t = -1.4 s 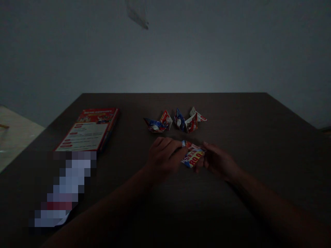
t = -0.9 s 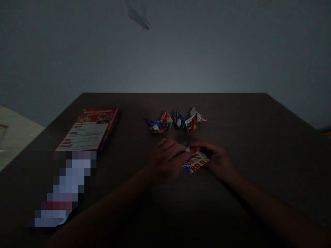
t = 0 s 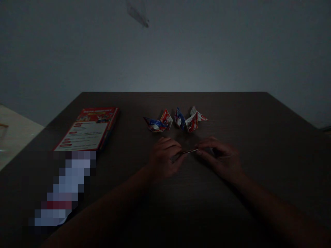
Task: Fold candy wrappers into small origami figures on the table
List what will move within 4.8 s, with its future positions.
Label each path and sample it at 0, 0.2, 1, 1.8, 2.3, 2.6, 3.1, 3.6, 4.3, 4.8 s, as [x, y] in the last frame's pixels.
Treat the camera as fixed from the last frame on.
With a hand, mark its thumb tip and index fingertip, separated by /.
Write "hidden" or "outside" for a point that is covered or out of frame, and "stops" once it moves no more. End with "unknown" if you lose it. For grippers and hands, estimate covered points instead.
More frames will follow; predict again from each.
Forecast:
left hand: [186, 154]/[185, 153] [188, 154]/[184, 156] [183, 163]/[186, 160] [175, 158]/[176, 157] [176, 155]/[173, 155] [175, 152]/[172, 153] stops
right hand: [198, 153]/[197, 149] [197, 151]/[196, 142] [195, 151]/[192, 145] [193, 160]/[188, 159] [193, 157]/[191, 157] [193, 155]/[194, 156] [193, 152]/[195, 155] [194, 152]/[195, 154] [192, 152]/[195, 154] [188, 153]/[195, 155]

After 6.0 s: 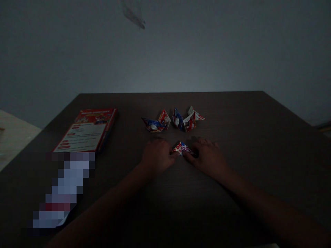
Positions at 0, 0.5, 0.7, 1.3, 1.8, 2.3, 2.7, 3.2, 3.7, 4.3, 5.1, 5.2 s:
colorful folded paper wrapper: [180, 149] [181, 149] [181, 149] [182, 150] [182, 150] [184, 151] [184, 151] [187, 149] [187, 160] [183, 155] [186, 150] [186, 149]
left hand: [177, 153]/[170, 154] [171, 153]/[167, 156] [168, 153]/[165, 156] [181, 151]/[184, 143] [180, 152]/[184, 143] [180, 152]/[184, 143] [183, 155]/[184, 144] [183, 153]/[184, 149] [182, 158]/[183, 162] [182, 151]/[181, 158] [186, 152]/[184, 156] [186, 153]/[183, 157]
right hand: [185, 152]/[193, 154] [185, 152]/[193, 154] [186, 152]/[193, 154] [186, 152]/[193, 154] [193, 153]/[195, 153] [197, 154]/[197, 154] [197, 154]/[197, 153] [194, 153]/[190, 151] [194, 159]/[188, 159] [186, 157]/[187, 159] [188, 159]/[188, 153] [188, 158]/[188, 153]

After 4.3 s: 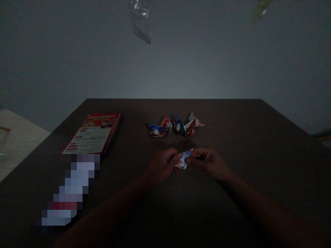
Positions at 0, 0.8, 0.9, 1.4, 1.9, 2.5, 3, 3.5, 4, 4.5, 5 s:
colorful folded paper wrapper: [184, 159] [187, 155] [187, 154] [188, 153] [187, 154] [189, 160] [188, 159] [190, 158] [192, 157] stops
left hand: [183, 156]/[182, 163] [186, 157]/[184, 160] [186, 158]/[184, 161] [184, 154]/[185, 158] [182, 151]/[181, 159] [189, 164]/[191, 156] [190, 166]/[191, 156] [189, 166]/[191, 153] [186, 162]/[189, 152] [188, 165]/[187, 160] [188, 166]/[185, 163]
right hand: [186, 161]/[188, 164] [188, 163]/[188, 158] [188, 162]/[188, 158] [189, 160]/[189, 158] [188, 161]/[189, 159] [189, 164]/[192, 157] [190, 163]/[192, 161] [190, 161]/[191, 160] [191, 158]/[192, 155] stops

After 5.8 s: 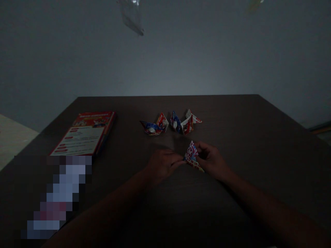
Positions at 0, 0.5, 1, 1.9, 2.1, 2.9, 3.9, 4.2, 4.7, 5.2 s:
right hand: [189, 158]/[190, 153] [192, 152]/[193, 147] [191, 162]/[189, 162] [185, 172]/[180, 162] [184, 173]/[179, 163] [190, 175]/[185, 158] [199, 170]/[192, 140] [198, 169]/[191, 141] [197, 163]/[192, 144] [196, 154]/[193, 147]

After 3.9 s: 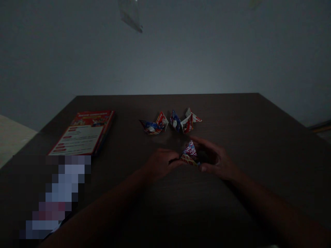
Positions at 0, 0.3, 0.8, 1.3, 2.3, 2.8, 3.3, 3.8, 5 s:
colorful folded paper wrapper: [190, 154] [189, 154] [188, 154] [186, 155] [183, 157] [183, 158] [182, 157] [182, 157] [183, 153]
left hand: [186, 163]/[177, 165] [186, 164]/[179, 165] [186, 164]/[180, 164] [185, 164]/[179, 164] [188, 160]/[187, 164] [186, 158]/[185, 163] [187, 159]/[186, 163] [187, 159]/[185, 163] [184, 155]/[186, 158]
right hand: [199, 170]/[191, 139] [198, 169]/[191, 140] [197, 163]/[192, 143] [195, 153]/[192, 146] [191, 154]/[187, 152] [191, 152]/[188, 153] [190, 154]/[187, 154] [189, 153]/[186, 155] [191, 150]/[189, 151]

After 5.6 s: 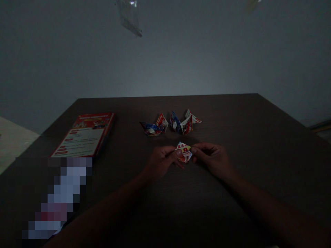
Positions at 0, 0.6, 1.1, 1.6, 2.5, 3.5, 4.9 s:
colorful folded paper wrapper: [184, 152] [183, 154] [183, 156] [183, 159] [185, 158] stops
left hand: [183, 151]/[185, 157] [185, 155]/[186, 157] [185, 157]/[184, 159] [185, 160]/[187, 158] [185, 160]/[187, 159] [185, 158]/[186, 156] [182, 152]/[183, 155]
right hand: [191, 150]/[189, 151] [190, 151]/[188, 152] [190, 156]/[188, 156] [191, 159]/[187, 158] [193, 163]/[186, 160] [196, 161]/[189, 159] [191, 154]/[189, 154]

